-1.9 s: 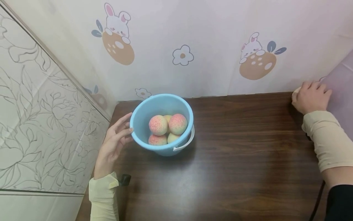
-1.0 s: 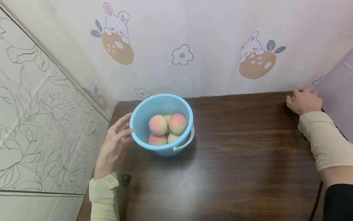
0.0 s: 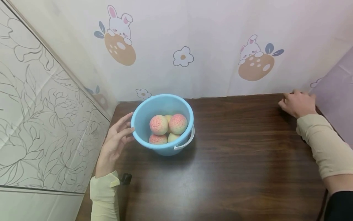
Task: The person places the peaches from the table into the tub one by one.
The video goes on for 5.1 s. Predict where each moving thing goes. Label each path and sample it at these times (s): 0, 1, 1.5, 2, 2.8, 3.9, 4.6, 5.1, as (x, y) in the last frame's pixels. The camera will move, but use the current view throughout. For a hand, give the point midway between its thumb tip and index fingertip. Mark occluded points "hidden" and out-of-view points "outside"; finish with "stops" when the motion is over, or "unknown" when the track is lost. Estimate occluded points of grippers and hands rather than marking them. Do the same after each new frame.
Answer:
pink and yellow peach: (293, 103) (262, 91) (246, 88) (229, 87) (205, 91) (178, 113) (169, 130) (168, 134)
right hand: (292, 99) (260, 90) (243, 88) (225, 87) (200, 91) (174, 114) (166, 134) (164, 139)

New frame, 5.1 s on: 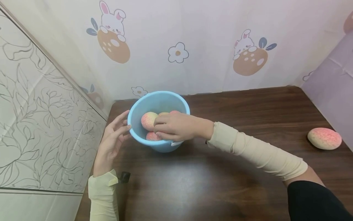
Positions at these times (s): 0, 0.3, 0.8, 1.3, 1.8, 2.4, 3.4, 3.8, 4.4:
right hand: (161, 135) (162, 135) (169, 130) (188, 123) (207, 122) (226, 123) (265, 125) (284, 126) (306, 127)

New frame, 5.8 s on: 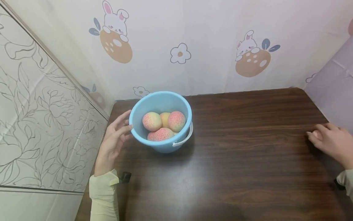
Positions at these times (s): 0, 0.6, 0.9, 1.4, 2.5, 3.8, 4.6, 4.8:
pink and yellow peach: (325, 138) (321, 135) (313, 131) (297, 125) (257, 109) (213, 95) (176, 104) (166, 107)
right hand: (321, 129) (317, 129) (308, 128) (291, 122) (250, 108) (207, 96) (172, 107) (163, 110)

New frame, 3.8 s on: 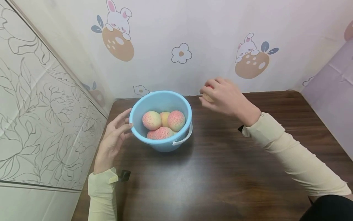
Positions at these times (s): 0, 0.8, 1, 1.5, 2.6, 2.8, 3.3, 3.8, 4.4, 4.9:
light blue plastic bucket: (162, 121) (162, 121) (162, 121) (162, 121) (162, 121) (162, 121) (161, 121) (163, 120) (185, 115) hidden
pink and yellow peach: (164, 133) (164, 133) (164, 133) (164, 133) (164, 133) (164, 133) (164, 133) (166, 132) (185, 127) hidden
pink and yellow peach: (213, 95) (176, 103) (166, 106) (159, 109) (163, 106) (163, 106) (163, 106) (165, 105) (186, 101) hidden
left hand: (136, 117) (136, 117) (136, 117) (136, 117) (137, 117) (136, 117) (137, 117) (139, 116) (162, 108) unknown
right hand: (207, 96) (173, 106) (163, 108) (156, 113) (168, 97) (177, 95) (187, 97) (191, 99) (214, 96) unknown

